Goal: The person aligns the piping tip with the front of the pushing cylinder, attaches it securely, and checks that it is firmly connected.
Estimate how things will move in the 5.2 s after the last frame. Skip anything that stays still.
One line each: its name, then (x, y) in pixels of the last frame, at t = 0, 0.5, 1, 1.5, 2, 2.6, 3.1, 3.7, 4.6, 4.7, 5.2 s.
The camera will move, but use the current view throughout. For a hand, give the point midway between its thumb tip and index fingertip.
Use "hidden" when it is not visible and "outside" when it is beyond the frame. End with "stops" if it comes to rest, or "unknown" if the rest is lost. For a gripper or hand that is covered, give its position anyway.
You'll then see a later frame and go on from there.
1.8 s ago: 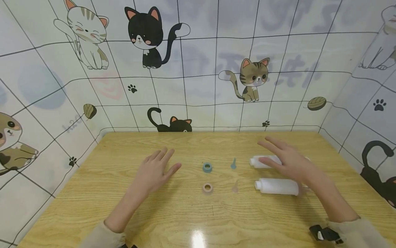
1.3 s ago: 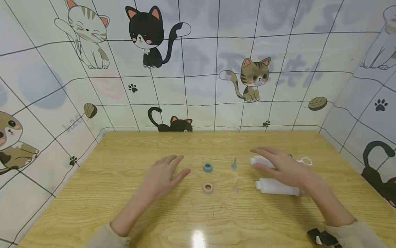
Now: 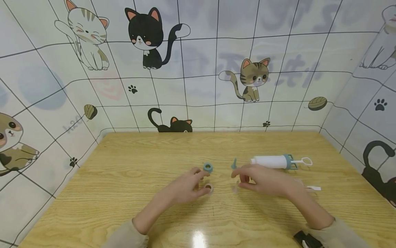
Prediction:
pink coupler ring: (209, 189) (209, 189) (209, 188) (210, 181) (213, 175) (215, 171) (218, 170) (221, 170) stops
pink piping tip: (235, 188) (235, 188) (237, 189) (238, 178) (236, 169) (235, 165) (234, 166) (228, 170) (222, 170) stops
left hand: (213, 183) (214, 188) (213, 190) (215, 183) (217, 177) (219, 174) (221, 173) (223, 173) stops
right hand: (238, 183) (239, 187) (242, 187) (240, 178) (237, 168) (236, 166) (235, 170) (233, 174) (231, 172) stops

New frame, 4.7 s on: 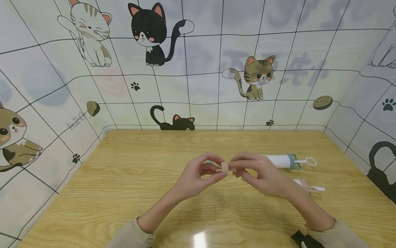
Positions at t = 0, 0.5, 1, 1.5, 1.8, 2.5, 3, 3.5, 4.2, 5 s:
pink piping tip: (225, 169) (225, 168) (222, 169) (220, 170) (219, 174) stops
right hand: (235, 171) (236, 170) (234, 172) (234, 171) (234, 171) (233, 172) (234, 169) (240, 168) (251, 169) (273, 178)

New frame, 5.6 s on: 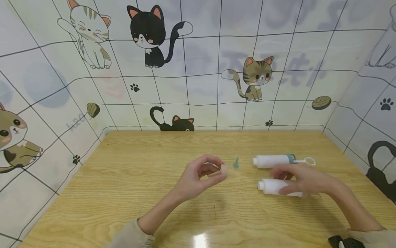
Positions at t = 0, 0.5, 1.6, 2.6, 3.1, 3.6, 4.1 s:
white piping cylinder with pink cap: (285, 188) (285, 190) (275, 174) (262, 170) (256, 171) stops
right hand: (277, 185) (280, 191) (272, 174) (256, 171) (250, 172) stops

